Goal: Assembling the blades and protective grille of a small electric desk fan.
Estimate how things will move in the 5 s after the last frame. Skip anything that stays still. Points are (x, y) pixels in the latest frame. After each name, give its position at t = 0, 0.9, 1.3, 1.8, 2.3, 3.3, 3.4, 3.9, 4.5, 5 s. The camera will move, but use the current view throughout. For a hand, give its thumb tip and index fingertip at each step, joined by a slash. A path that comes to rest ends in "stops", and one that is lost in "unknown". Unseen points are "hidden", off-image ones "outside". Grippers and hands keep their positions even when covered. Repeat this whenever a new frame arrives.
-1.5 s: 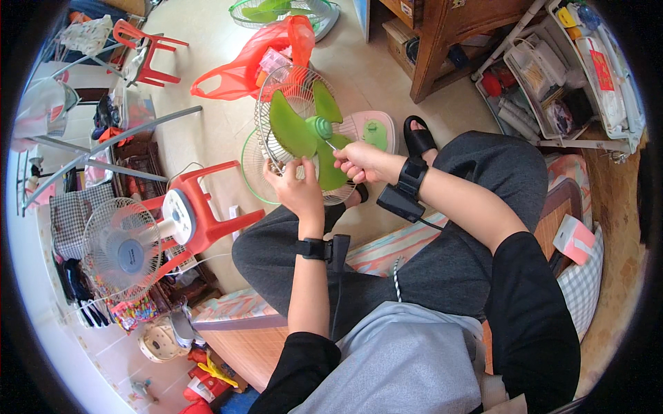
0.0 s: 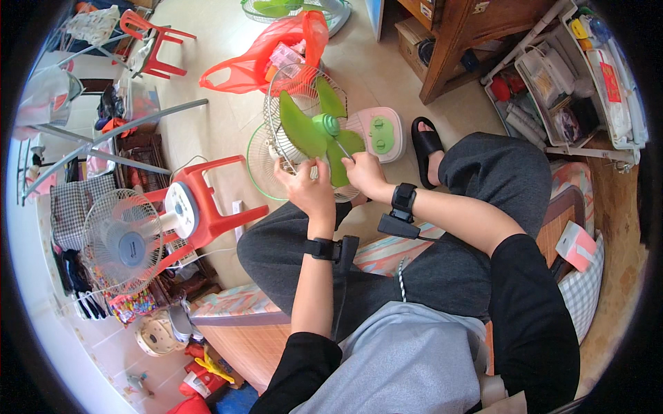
small desk fan with green blades and pink base: (319, 128) (321, 128) (317, 127) (321, 123) (325, 125) (318, 130) (313, 133) (312, 135) (324, 132) (338, 129)
thin screwdriver: (346, 154) (351, 144) (346, 153) (348, 150) outside outside outside outside stops
left hand: (318, 161)/(313, 161) (318, 158)/(313, 158) (321, 158)/(316, 158) (327, 151)/(320, 151) (325, 151)/(318, 151) (306, 160)/(301, 160) (303, 164)/(297, 166) (303, 165)/(296, 166) (325, 166)/(320, 168) (352, 163)/(346, 163)
right hand: (342, 161)/(349, 169) (348, 151)/(357, 163) (339, 157)/(344, 170) (343, 156)/(351, 165) (414, 19)/(408, 5) outside outside (385, 4)/(379, 22) (342, 116)/(349, 143) (361, 109)/(361, 139)

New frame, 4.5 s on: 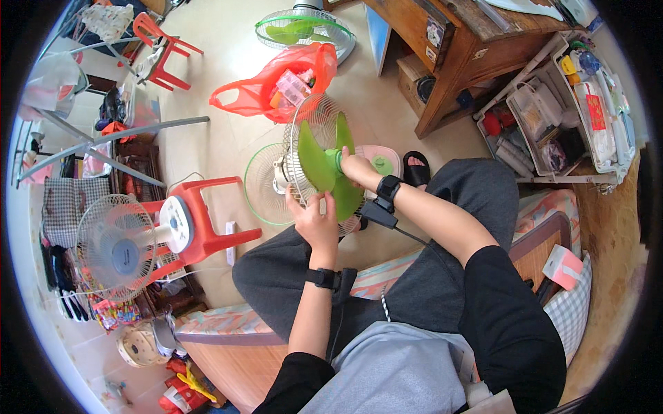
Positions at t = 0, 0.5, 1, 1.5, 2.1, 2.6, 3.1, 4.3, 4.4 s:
small desk fan with green blades and pink base: (325, 161) (338, 159) (330, 159) (327, 159) (349, 160) stops
left hand: (326, 194)/(321, 196) (351, 193)/(345, 192) (345, 193)/(339, 193) (336, 192)/(331, 191) (369, 193)/(360, 189) (391, 207)/(382, 197) (365, 179)/(361, 183) (366, 184)/(363, 192) (366, 187)/(362, 194)
right hand: (342, 147)/(346, 173) (359, 142)/(358, 170) (358, 148)/(358, 162) (350, 145)/(356, 165) (373, 155)/(377, 161) (371, 150)/(374, 165) stops

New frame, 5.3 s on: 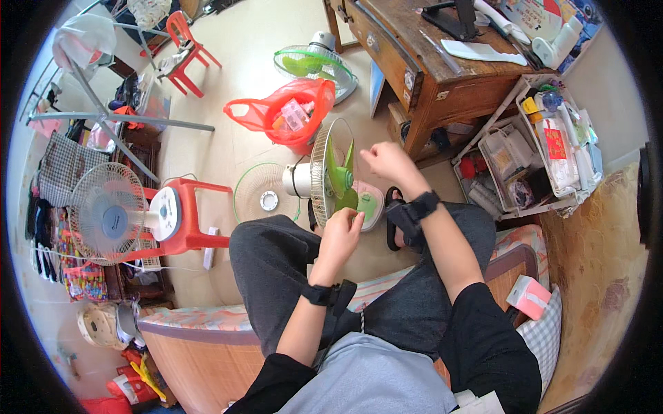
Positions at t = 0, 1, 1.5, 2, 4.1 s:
white comb: (481, 52) (473, 55) (514, 156) (472, 314) outside
left hand: (361, 214)/(354, 215) (318, 204)/(301, 187) (301, 204)/(288, 190) (321, 204)/(309, 189) (338, 155)/(331, 148)
right hand: (363, 153)/(373, 163) (517, 74)/(505, 53) (513, 207)/(523, 196) (465, 336)/(469, 333) outside

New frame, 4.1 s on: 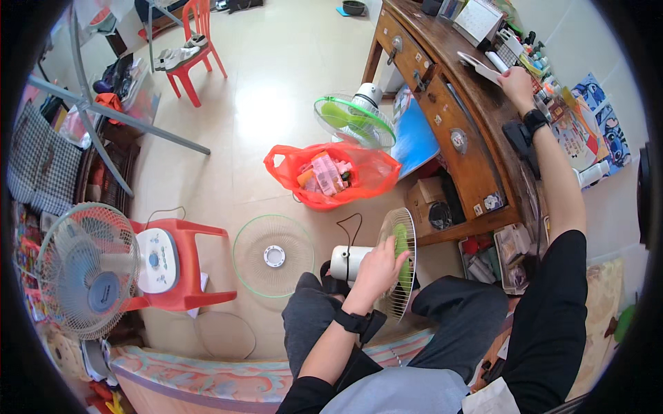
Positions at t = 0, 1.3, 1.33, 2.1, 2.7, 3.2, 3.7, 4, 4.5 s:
small desk fan with green blades and pink base: (385, 264) (401, 287) (401, 287) (385, 264) (385, 264) (405, 278) (403, 291) (400, 283) (400, 279)
left hand: (406, 253)/(393, 240) (413, 302)/(404, 303) (417, 304)/(408, 305) (397, 286)/(389, 290) (397, 281)/(392, 288) (420, 289)/(409, 295) (391, 302)/(378, 297) (398, 308)/(369, 287) (393, 296)/(366, 277)
right hand: (499, 77)/(504, 77) (427, 263)/(417, 274) (426, 261)/(416, 272) (393, 250)/(387, 267) (389, 243)/(383, 267) (402, 249)/(399, 261) (438, 285)/(429, 288) (430, 281)/(424, 283) (427, 269)/(419, 269)

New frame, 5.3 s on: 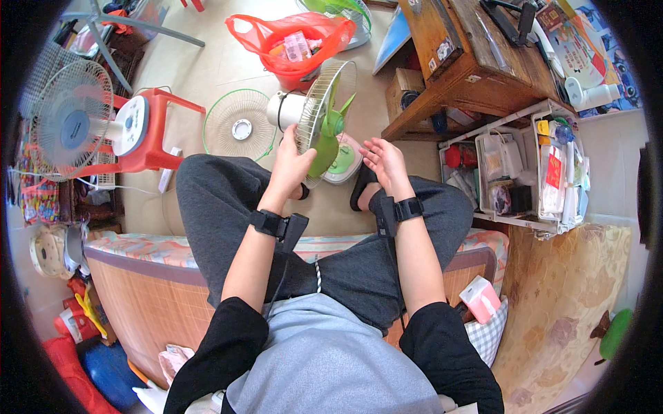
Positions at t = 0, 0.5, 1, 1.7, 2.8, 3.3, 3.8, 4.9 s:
small desk fan with green blades and pink base: (322, 118) (309, 119) (310, 119) (330, 125) (327, 132) stops
left hand: (309, 151)/(297, 126) (276, 146)/(270, 117) (277, 148)/(273, 117) (319, 166)/(308, 128) (323, 191)/(314, 152) stops
right hand: (377, 139)/(373, 141) (370, 134)/(365, 136) (370, 136)/(364, 137) (371, 143)/(364, 145) (352, 136)/(343, 150) (355, 143)/(345, 144) (358, 147)/(349, 146) (352, 137)/(341, 147)

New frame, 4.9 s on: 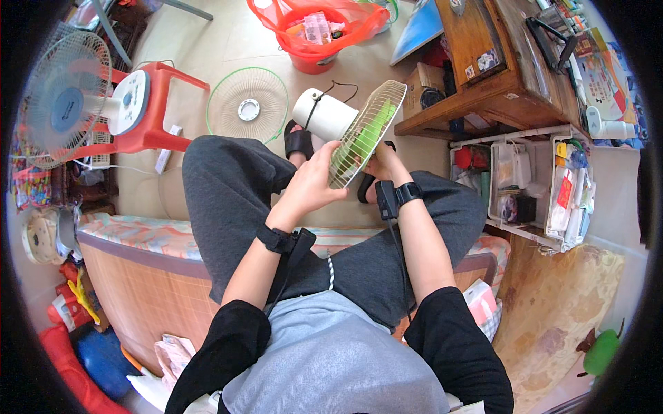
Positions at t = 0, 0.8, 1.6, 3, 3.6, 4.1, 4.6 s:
left hand: (343, 188)/(337, 145) (345, 188)/(338, 145) (357, 179)/(371, 148) (363, 159)/(356, 157) (359, 164)/(358, 158) (358, 162)/(358, 156) (358, 163)/(361, 153)

